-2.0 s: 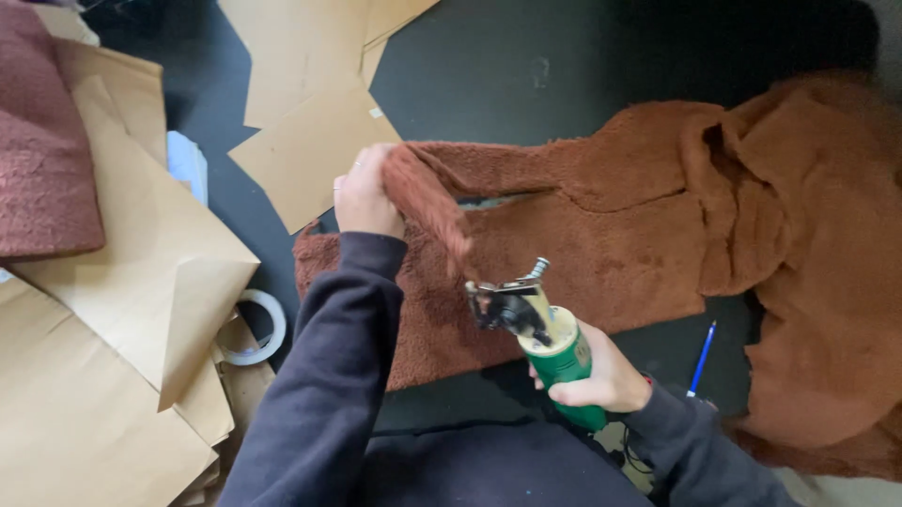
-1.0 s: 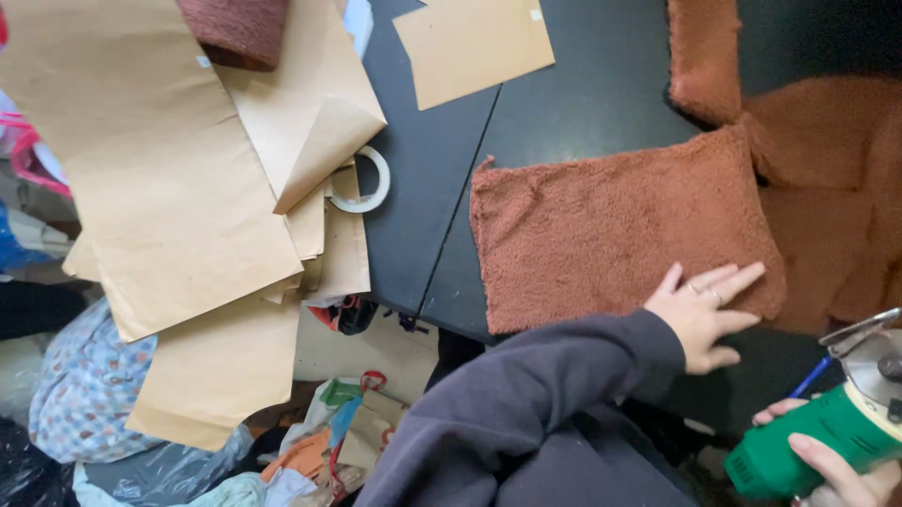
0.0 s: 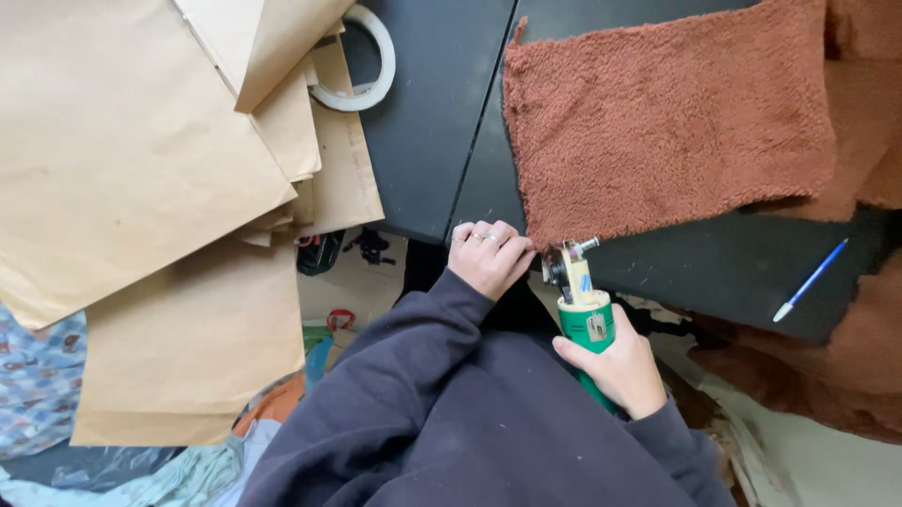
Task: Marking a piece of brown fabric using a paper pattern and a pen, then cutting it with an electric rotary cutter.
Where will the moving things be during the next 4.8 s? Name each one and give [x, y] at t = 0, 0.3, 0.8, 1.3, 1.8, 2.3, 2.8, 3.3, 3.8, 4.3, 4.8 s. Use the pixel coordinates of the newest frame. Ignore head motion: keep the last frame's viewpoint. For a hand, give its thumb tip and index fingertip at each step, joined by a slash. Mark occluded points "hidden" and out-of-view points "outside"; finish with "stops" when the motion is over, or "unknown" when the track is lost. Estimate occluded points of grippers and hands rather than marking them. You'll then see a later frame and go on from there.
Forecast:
green electric rotary cutter: [586, 321] [589, 315] [586, 305] [583, 285] [578, 256] [574, 224] [572, 195] [567, 155] [562, 120] [558, 101] [656, 242]
thin brown fleece strip: hidden hidden hidden hidden [528, 225] [523, 208] [522, 193] [520, 172] [516, 162] [506, 227] hidden
left hand: [535, 245]/[527, 242] [538, 246]/[528, 239] [532, 241]/[523, 243] [529, 246]/[522, 244] [518, 260]/[511, 257] [508, 270]/[502, 265] [504, 271]/[497, 268] [503, 274]/[495, 270] [501, 278]/[493, 275] [461, 318]/[454, 314] [399, 316]/[396, 314]
right hand: [564, 342]/[587, 314] [562, 339]/[584, 303] [558, 325]/[582, 294] [554, 306]/[576, 278] [549, 276]/[572, 251] [544, 243]/[565, 218] [542, 214]/[559, 197] [535, 175]/[550, 165] [532, 141]/[547, 134] [529, 130]/[544, 122] [622, 277]/[621, 235]

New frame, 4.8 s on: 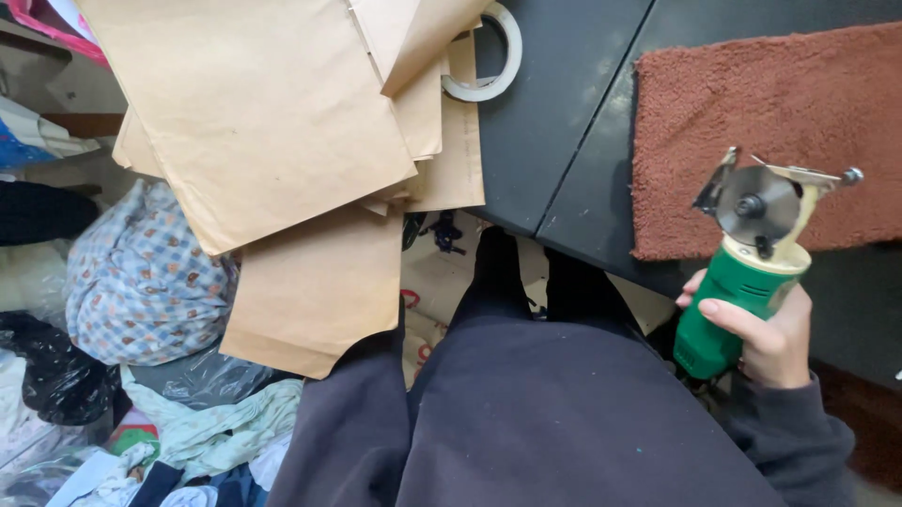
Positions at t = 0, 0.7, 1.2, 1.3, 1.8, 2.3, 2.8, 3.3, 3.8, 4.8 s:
green electric rotary cutter: [744, 279] outside outside outside outside outside outside outside outside outside
brown fleece garment panel: [782, 127] [782, 127] [782, 127] [782, 127] [690, 157] [713, 124] stops
left hand: [464, 317]/[461, 315] [614, 9]/outside [504, 261]/[501, 257] [582, 231]/[561, 213] [502, 162]/[484, 149] outside outside outside outside outside
right hand: [702, 309]/[706, 268] outside outside outside outside outside outside outside outside outside

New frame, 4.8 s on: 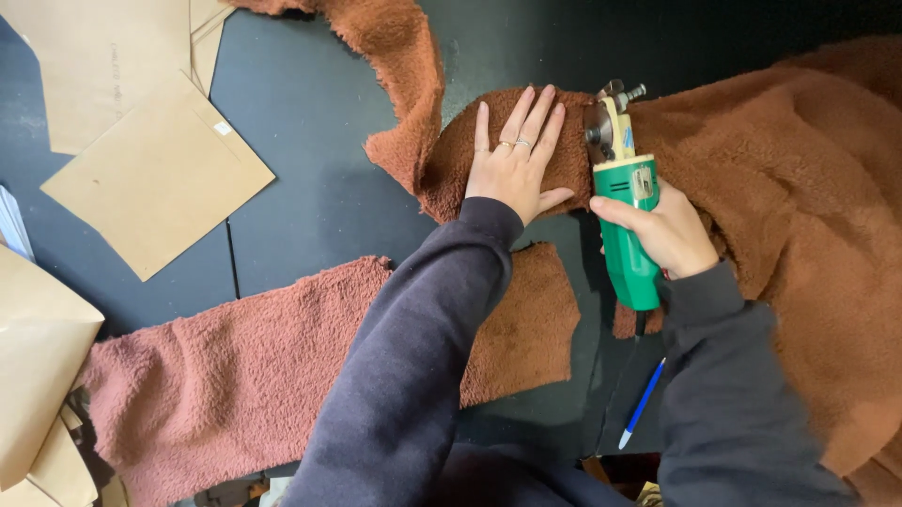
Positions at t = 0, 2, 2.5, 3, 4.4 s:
green electric rotary cutter: [626, 190] hidden hidden hidden outside
long curved brown fleece offcut: [411, 110] outside hidden hidden hidden
blue pen with white cap: [643, 403] [644, 401] hidden hidden outside
left hand: [569, 196]/[560, 102] outside [258, 463]/[233, 454] [187, 501]/outside outside
right hand: [600, 202]/[606, 189] [637, 357]/[660, 381] unknown

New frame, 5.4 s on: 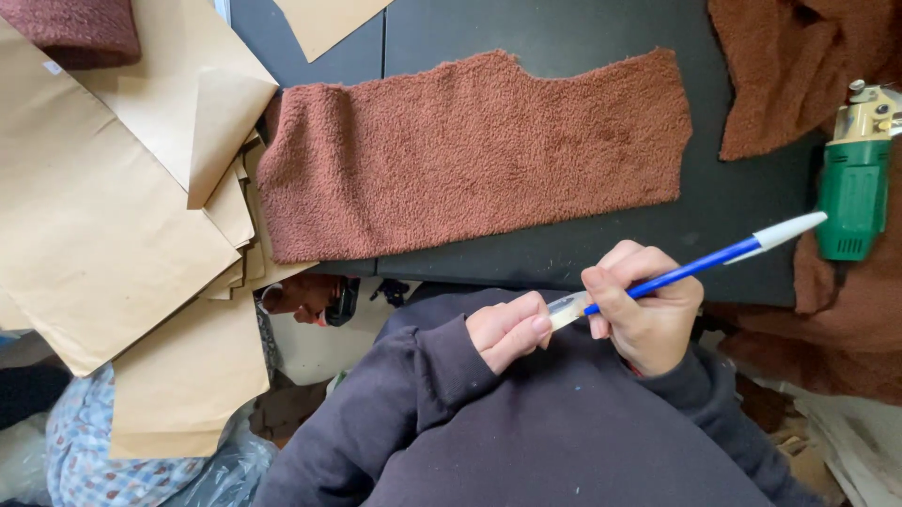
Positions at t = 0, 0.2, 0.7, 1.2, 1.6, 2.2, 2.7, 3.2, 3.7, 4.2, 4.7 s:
blue pen with white cap: [705, 263] [690, 266] [677, 267] [671, 268] [664, 266] [633, 325] [634, 322] [624, 312] [629, 302] [577, 309] [583, 272]
roll of masking tape: [564, 311] [560, 312] [553, 307] [551, 312] [546, 311] [496, 257] [495, 254] [497, 253] [492, 260] [491, 229] [419, 120]
left hand: [545, 321]/[540, 339] [546, 325]/[539, 338] [545, 327]/[536, 335] [543, 327]/[534, 337] [539, 324]/[531, 336] [529, 303]/[521, 283] [531, 296]/[519, 278] [530, 292]/[514, 277] [520, 269]/[520, 256] [528, 242]/[519, 241] [535, 200]/[528, 199]
right hand: [590, 278]/[612, 288] [583, 276]/[597, 291] [567, 279]/[580, 294] [564, 277]/[579, 296] [556, 280]/[569, 299] [547, 273]/[555, 261] [542, 273]/[550, 261] [546, 261]/[551, 261] [547, 254]/[552, 258] [539, 244]/[548, 215] [553, 197]/[561, 183]

